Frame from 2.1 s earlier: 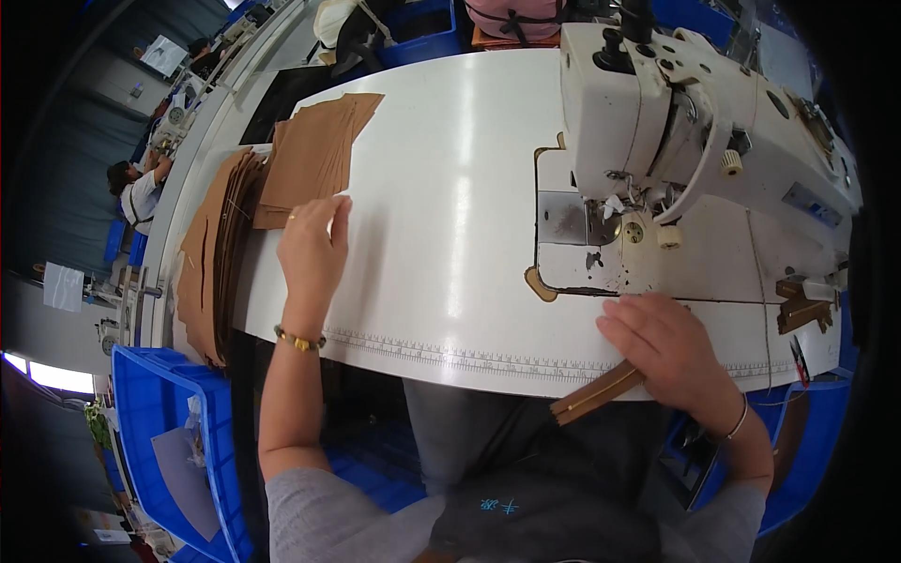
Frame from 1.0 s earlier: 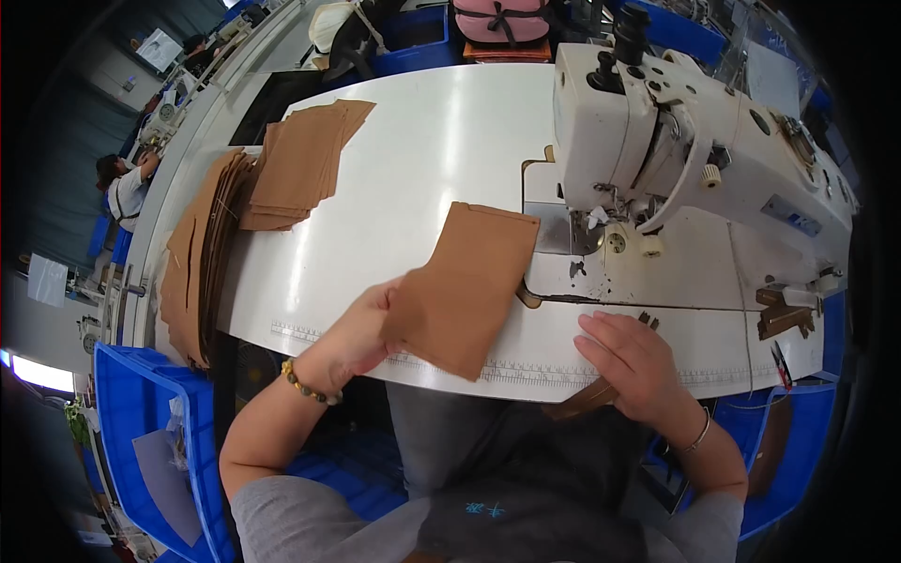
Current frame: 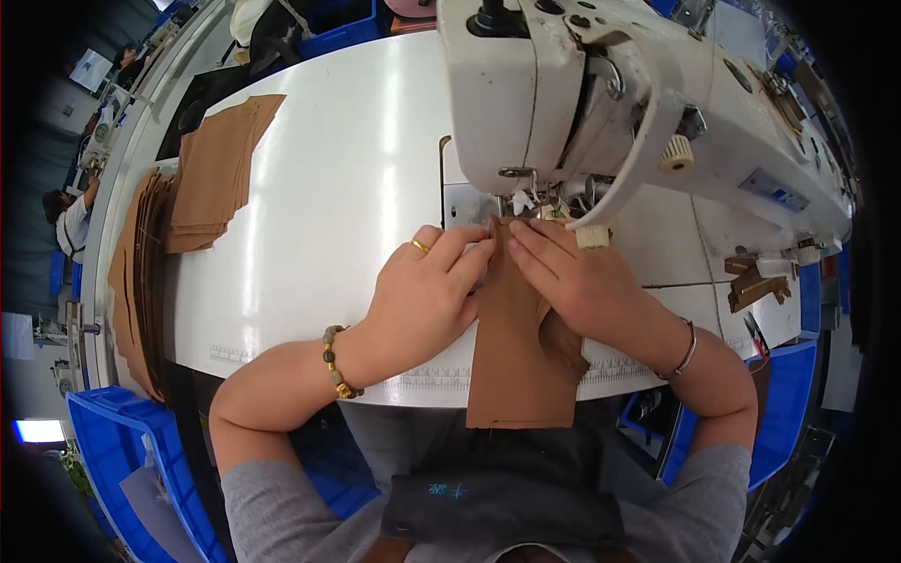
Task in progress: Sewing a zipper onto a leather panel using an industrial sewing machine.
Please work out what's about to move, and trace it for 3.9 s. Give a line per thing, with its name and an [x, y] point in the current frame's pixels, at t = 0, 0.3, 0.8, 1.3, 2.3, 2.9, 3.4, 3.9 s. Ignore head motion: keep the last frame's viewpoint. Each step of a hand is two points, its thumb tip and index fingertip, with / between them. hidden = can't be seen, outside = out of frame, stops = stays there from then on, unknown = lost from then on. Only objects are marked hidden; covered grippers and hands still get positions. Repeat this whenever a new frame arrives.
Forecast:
brown zipper with gold teeth: hidden hidden hidden hidden [566, 396] [533, 322] stops
small brown fabric lining piece: [527, 327] [531, 326] [542, 320] [551, 319] [547, 303] [555, 322] stops
left hand: [469, 293]/[487, 252] [477, 295]/[501, 241] [493, 285]/[507, 230] [483, 330]/[505, 291] [510, 329]/[506, 254] [507, 335]/[502, 253] [503, 335]/[505, 256] [503, 333]/[500, 260]
right hand: [543, 280]/[520, 245] [536, 279]/[523, 249] [540, 267]/[525, 242] [541, 283]/[522, 262] [567, 372]/[563, 345] [532, 307]/[529, 294] [536, 284]/[522, 255] [541, 287]/[519, 261]

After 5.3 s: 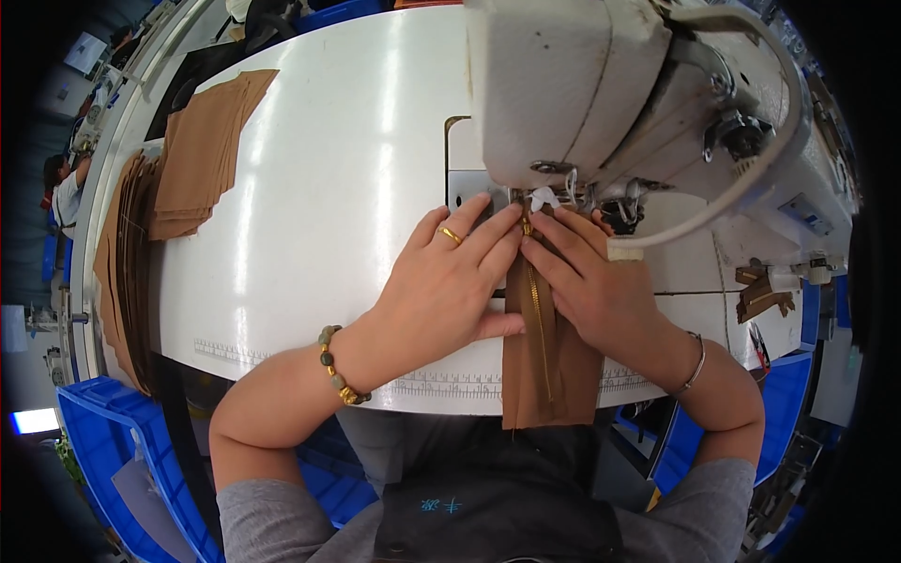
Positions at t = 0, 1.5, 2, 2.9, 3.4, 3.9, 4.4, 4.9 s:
brown zipper with gold teeth: [539, 312] [527, 298] [527, 297] [536, 306] [534, 303] [526, 306] [507, 350] [525, 334]
small brown fabric lining piece: [558, 324] [569, 302] [569, 300] [568, 315] [563, 308] [557, 309] [586, 373] [592, 378]
large brown slotted leather panel: [111, 267] [111, 267] [111, 267] [103, 273] [104, 273] [403, 368] [467, 382] [477, 369]
left hand: [516, 323]/[516, 231] [496, 371]/[521, 323] [498, 376]/[527, 327] [123, 276]/[116, 268] [94, 278]/[91, 283] [412, 437]/[436, 367] [488, 299]/[509, 231] [496, 286]/[518, 227]
right hand: [558, 285]/[531, 243] [530, 419]/[523, 410] [535, 413]/[547, 403] [541, 328]/[536, 235] [534, 337]/[534, 236] [527, 345]/[528, 239] [545, 300]/[535, 248] [546, 307]/[534, 256]

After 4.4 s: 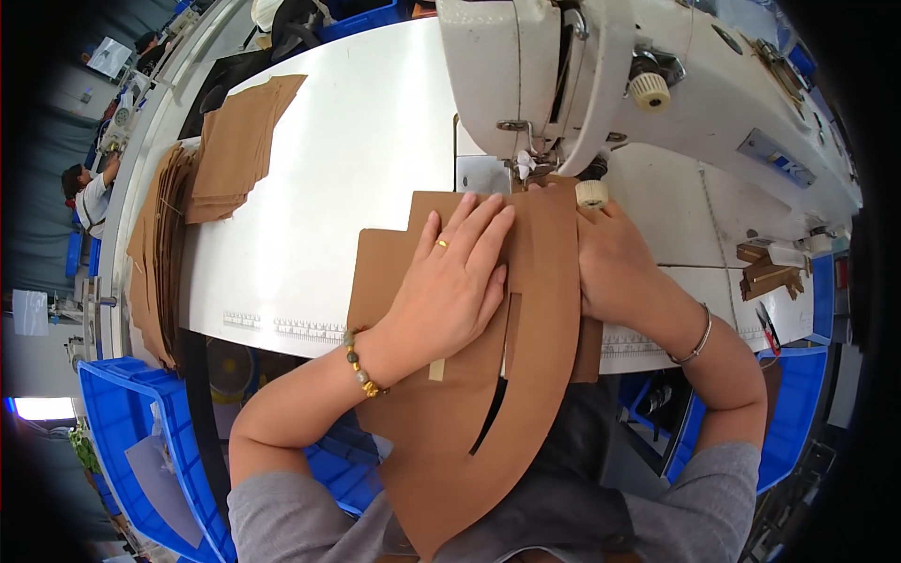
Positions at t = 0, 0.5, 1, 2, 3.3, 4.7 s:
brown zipper with gold teeth: [512, 321] [529, 305] [527, 287] [527, 273] stops
small brown fabric lining piece: [588, 345] [593, 349] [595, 352] hidden hidden [600, 326]
large brown slotted leather panel: [472, 345] [482, 332] [479, 308] [473, 280] [475, 279] [481, 271]
left hand: [493, 271]/[509, 207] [501, 260]/[519, 205] [499, 224]/[508, 182] [497, 243]/[508, 198] [478, 245]/[512, 206] [510, 255]/[516, 206]
right hand: [548, 275]/[536, 225] [549, 281]/[535, 232] [555, 285]/[542, 240] [553, 279]/[528, 219] [560, 278]/[530, 224] [532, 270]/[538, 200]

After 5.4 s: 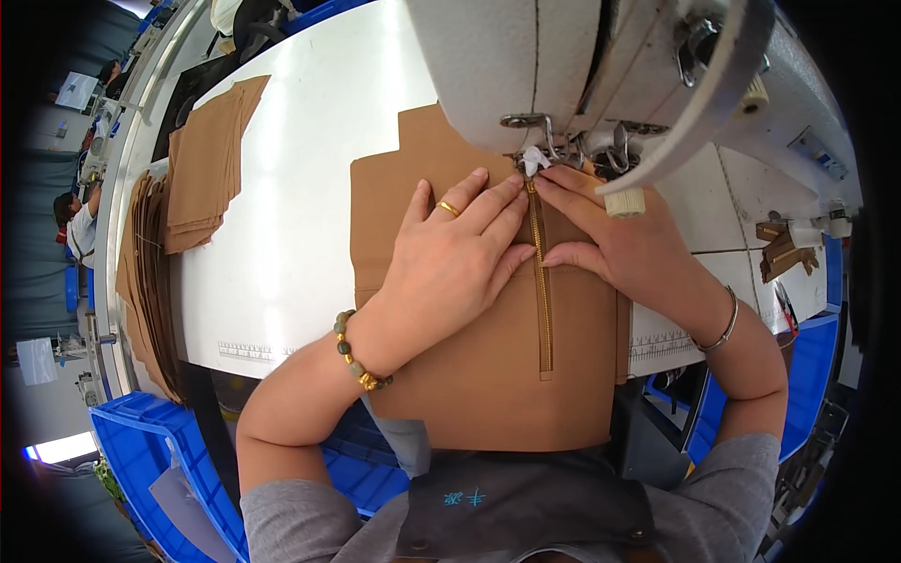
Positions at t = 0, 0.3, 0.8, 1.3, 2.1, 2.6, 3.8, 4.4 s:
small brown fabric lining piece: [622, 327] [623, 327] [621, 329] [621, 330] [622, 321] [621, 274] [622, 333] [624, 320]
left hand: [517, 251]/[518, 196] [518, 252]/[519, 194] [519, 256]/[517, 195] [519, 256]/[517, 191] [521, 251]/[516, 188] [521, 252]/[515, 191] [523, 276]/[517, 204] [522, 259]/[517, 189]
right hand: [551, 264]/[541, 184] [549, 266]/[544, 186] [545, 260]/[549, 199] [546, 258]/[543, 191] [548, 251]/[545, 184] [630, 135]/[616, 129] [547, 275]/[545, 212] [548, 267]/[542, 200]

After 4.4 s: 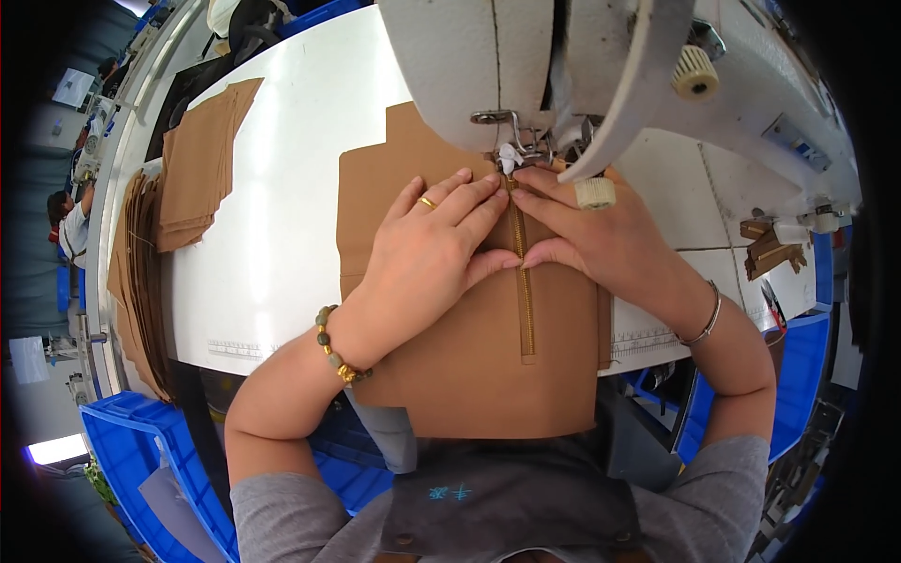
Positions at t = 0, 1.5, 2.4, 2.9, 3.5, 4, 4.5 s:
brown zipper with gold teeth: [522, 262] [519, 246] stops
small brown fabric lining piece: [605, 317] [598, 260] [597, 252] [599, 268] [605, 254] stops
large brown slotted leather panel: [467, 273] [466, 263] [461, 257] [465, 255] [473, 263] stops
left hand: [504, 258]/[499, 189] [507, 415]/[520, 342] [454, 351]/[478, 321] [454, 362]/[482, 328] [482, 396]/[523, 350] [487, 399]/[518, 354] [527, 436]/[516, 356]
right hand: [530, 266]/[523, 199] [609, 300]/[619, 282] [543, 368]/[537, 352] [542, 369]/[536, 358] [543, 395]/[538, 357] [547, 395]/[544, 357] [611, 355]/[618, 349]

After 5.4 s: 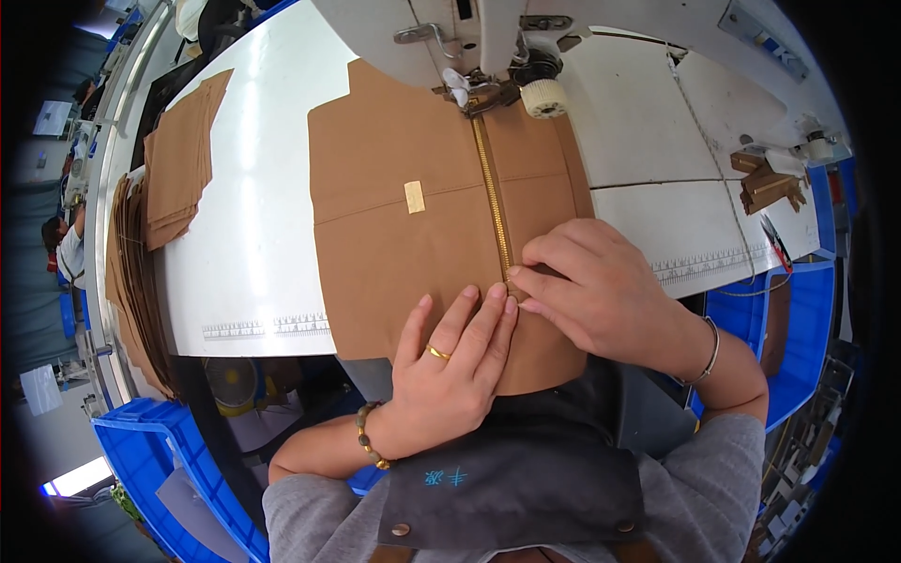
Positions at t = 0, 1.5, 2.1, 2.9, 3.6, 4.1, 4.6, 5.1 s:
brown zipper with gold teeth: [494, 194] [482, 139] [479, 130] [480, 126] [480, 129] hidden hidden hidden
large brown slotted leather panel: [443, 218] [434, 170] [431, 161] [430, 134] [422, 113] [414, 105] [413, 110] [414, 102]
left hand: [479, 357]/[503, 303] [490, 241]/[467, 136] [486, 268]/[475, 199] [486, 235]/[476, 167] [483, 216]/[472, 150] [480, 203]/[471, 136] [483, 201]/[474, 137] [482, 196]/[474, 126]
right hand: [534, 303]/[529, 279] [517, 243]/[497, 155] [527, 255]/[515, 202] [522, 225]/[503, 169] [516, 215]/[505, 150] [512, 210]/[503, 145] [547, 121]/[516, 111] [508, 186]/[499, 139]

